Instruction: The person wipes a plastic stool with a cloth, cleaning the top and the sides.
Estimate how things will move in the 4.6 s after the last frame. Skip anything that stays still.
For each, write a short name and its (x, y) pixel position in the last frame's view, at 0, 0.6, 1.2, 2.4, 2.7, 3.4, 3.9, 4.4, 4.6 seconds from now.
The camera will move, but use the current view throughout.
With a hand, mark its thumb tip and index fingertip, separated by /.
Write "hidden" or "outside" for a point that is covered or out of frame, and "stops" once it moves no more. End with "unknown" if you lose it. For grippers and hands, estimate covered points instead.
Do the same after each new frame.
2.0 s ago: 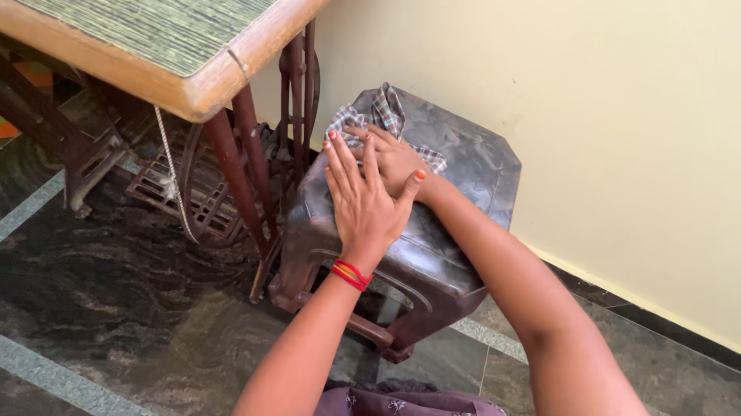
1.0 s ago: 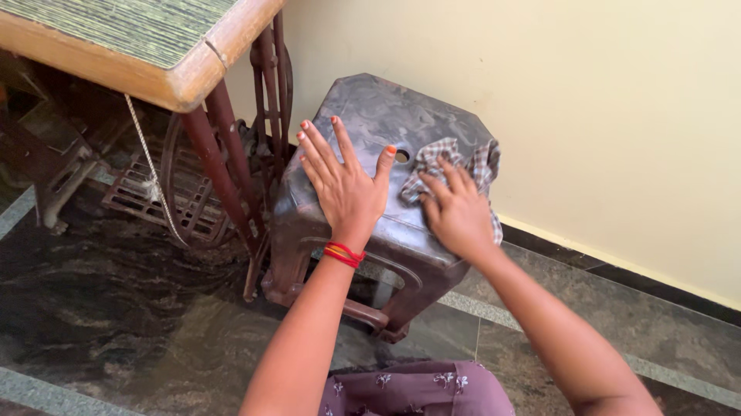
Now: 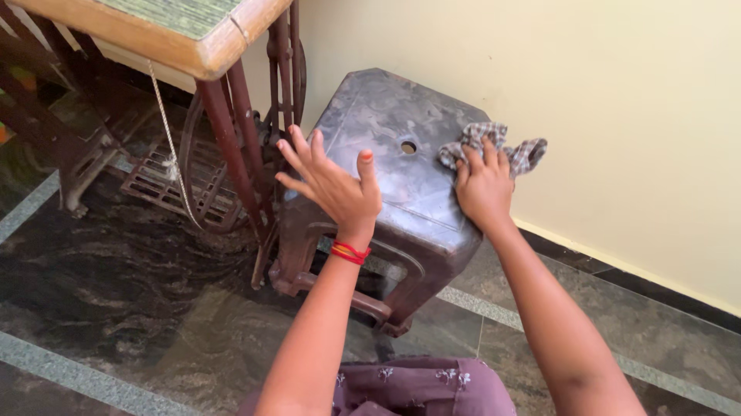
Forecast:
checkered cloth: (489, 150) (409, 131) (338, 140) (389, 226) (407, 240) (390, 151) (391, 87) (474, 149) (443, 169)
left hand: (371, 149)/(317, 126) (342, 140)/(305, 136) (302, 151)/(293, 143) (383, 159)/(351, 141) (381, 159)/(351, 139) (357, 161)/(332, 135) (355, 165)/(331, 147) (353, 166)/(333, 146) (348, 167)/(332, 147)
right hand: (458, 164)/(464, 149) (388, 155)/(383, 133) (309, 177)/(305, 154) (349, 248)/(337, 231) (397, 269)/(377, 253) (381, 186)/(362, 168) (376, 108)/(370, 91) (442, 166)/(449, 146) (415, 186)/(420, 163)

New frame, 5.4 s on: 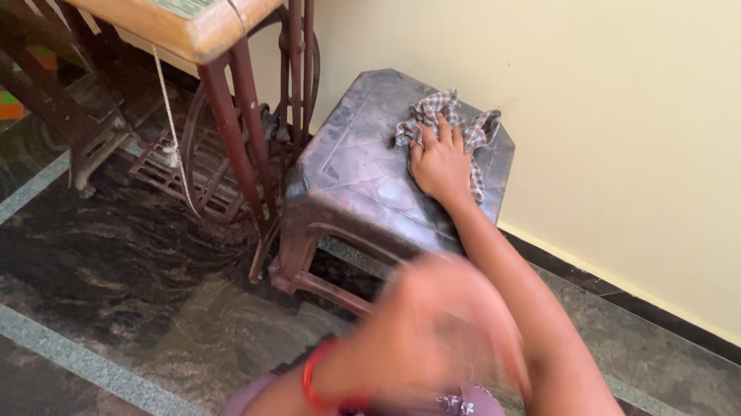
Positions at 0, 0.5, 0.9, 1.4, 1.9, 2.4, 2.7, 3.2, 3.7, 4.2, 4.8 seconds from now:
checkered cloth: (447, 127) (447, 127) (448, 129) (394, 158) (484, 113) (438, 191) (370, 186) (381, 226) (403, 237) (467, 189) (456, 128)
left hand: (469, 313)/(487, 310) (531, 400)/(535, 399) (405, 189)/(403, 194) (350, 142)/(329, 126) (350, 149)/(323, 124) (354, 152)/(323, 127) (340, 134)/(327, 125) (375, 161)/(331, 131) (378, 155)/(339, 135) (377, 153)/(344, 139) (376, 156)/(342, 140)
right hand: (414, 145)/(421, 124) (414, 146)/(422, 128) (413, 145)/(422, 129) (365, 191)/(367, 166) (447, 124)/(459, 115) (400, 211)/(413, 187) (324, 220)/(338, 207) (375, 259)/(351, 234) (423, 268)/(410, 245) (513, 166)/(509, 144) (412, 150)/(430, 126)

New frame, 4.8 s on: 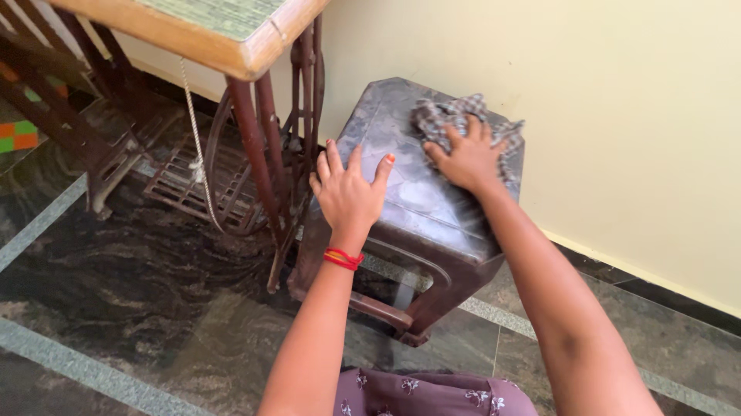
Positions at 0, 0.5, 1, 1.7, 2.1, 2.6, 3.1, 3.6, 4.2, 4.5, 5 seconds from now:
checkered cloth: (465, 127) (371, 118) (485, 121) (375, 177) (304, 185) (410, 238) (477, 229) (423, 149) (450, 94) (443, 114) (432, 160)
left hand: (392, 159)/(357, 146) (389, 162)/(337, 143) (378, 167)/(341, 142) (339, 131)/(322, 121) (419, 186)/(351, 161) (417, 194)/(356, 144) (413, 191)/(358, 151) (383, 167)/(359, 145) (394, 166)/(362, 141) (405, 166)/(366, 138) (390, 191)/(358, 140)
right hand: (424, 151)/(439, 127) (363, 155)/(361, 129) (467, 147)/(479, 125) (352, 229)/(344, 192) (310, 240)/(307, 221) (397, 269)/(380, 256) (475, 275)/(462, 250) (416, 185)/(404, 164) (427, 124)/(427, 102) (427, 156)/(419, 127) (416, 202)/(408, 171)

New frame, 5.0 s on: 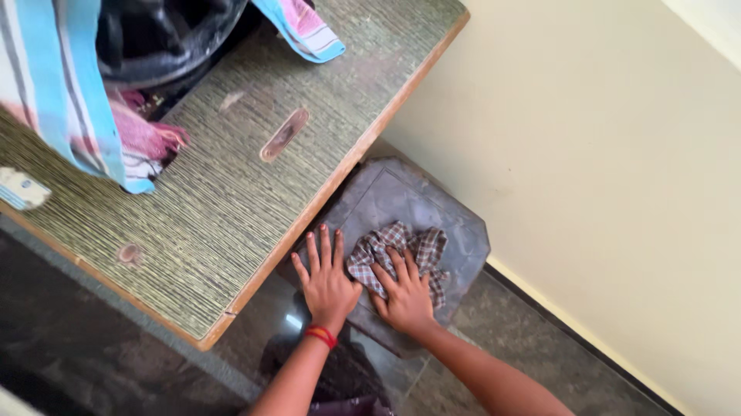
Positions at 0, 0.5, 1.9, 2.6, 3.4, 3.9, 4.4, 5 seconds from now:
checkered cloth: (397, 258) (395, 262) (398, 260) (405, 176) (484, 218) (456, 295) (421, 332) (352, 273)
left hand: (353, 278)/(338, 229) (354, 276)/(336, 231) (356, 275)/(338, 230) (359, 264)/(335, 237) (360, 263)/(335, 233) (359, 259)/(335, 230) (369, 265)/(331, 232) (306, 246)/(298, 229)
right hand: (372, 293)/(374, 263) (370, 300)/(372, 268) (372, 298)/(375, 266) (346, 204)/(358, 174) (464, 217)/(478, 215) (436, 298)/(463, 296) (387, 359)/(405, 333) (331, 313)/(326, 286)

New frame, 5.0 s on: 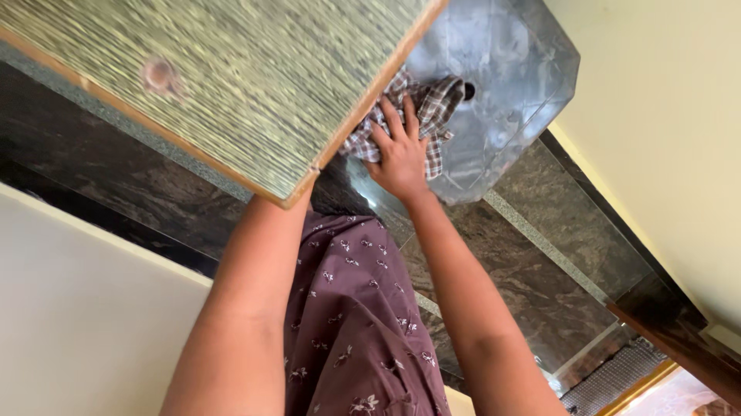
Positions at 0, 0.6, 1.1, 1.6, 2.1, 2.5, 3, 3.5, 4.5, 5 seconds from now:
checkered cloth: (408, 116) (487, 84) (511, 18) outside (471, 121) (543, 64) (535, 91) (477, 18) (573, 64) (500, 168)
left hand: (360, 78)/(343, 52) (422, 96)/(390, 78) (422, 97)/(389, 75) (422, 90)/(387, 55) (422, 91)/(389, 51) (425, 87)/(389, 51) (426, 87)/(390, 53) (422, 101)/(382, 64) (424, 86)/(390, 50) (423, 89)/(390, 54)
right hand: (380, 159)/(377, 129) (448, 121)/(460, 86) (433, 48)/(450, 3) (464, 22)/outside (430, 143)/(456, 107) (486, 74)/(519, 46) (491, 124)/(504, 90) (394, 26)/outside (555, 60)/(584, 63) (474, 170)/(506, 168)

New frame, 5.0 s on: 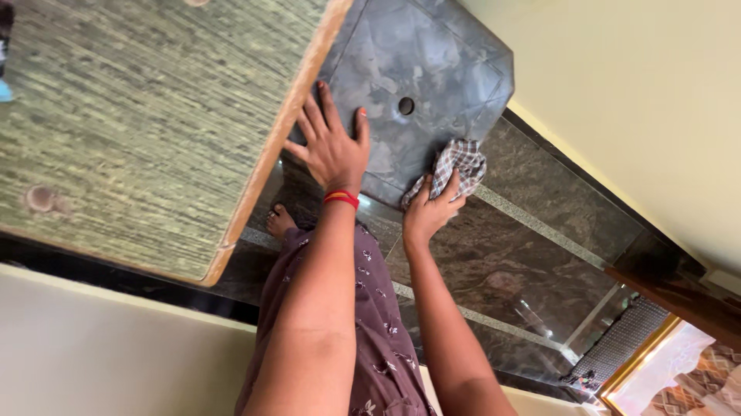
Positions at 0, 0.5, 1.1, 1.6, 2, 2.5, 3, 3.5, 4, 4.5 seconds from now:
checkered cloth: (454, 169) (421, 141) (409, 109) (377, 138) (351, 162) (375, 166) (449, 177) (414, 165) (399, 100) (369, 51)
left hand: (358, 109)/(317, 82) (369, 112)/(325, 89) (356, 120)/(336, 97) (268, 176)/(294, 171) (244, 169)/(271, 162) (312, 148)/(299, 138) (377, 166)/(331, 122) (369, 189)/(324, 113) (377, 191)/(325, 116) (378, 191)/(328, 120)
right hand: (429, 175)/(459, 168) (384, 162)/(405, 131) (368, 136)/(386, 107) (327, 114)/(323, 99) (313, 138)/(295, 140) (374, 213)/(359, 201) (439, 215)/(440, 186) (404, 207)/(398, 172) (382, 145)/(382, 102) (318, 112)/(309, 75)

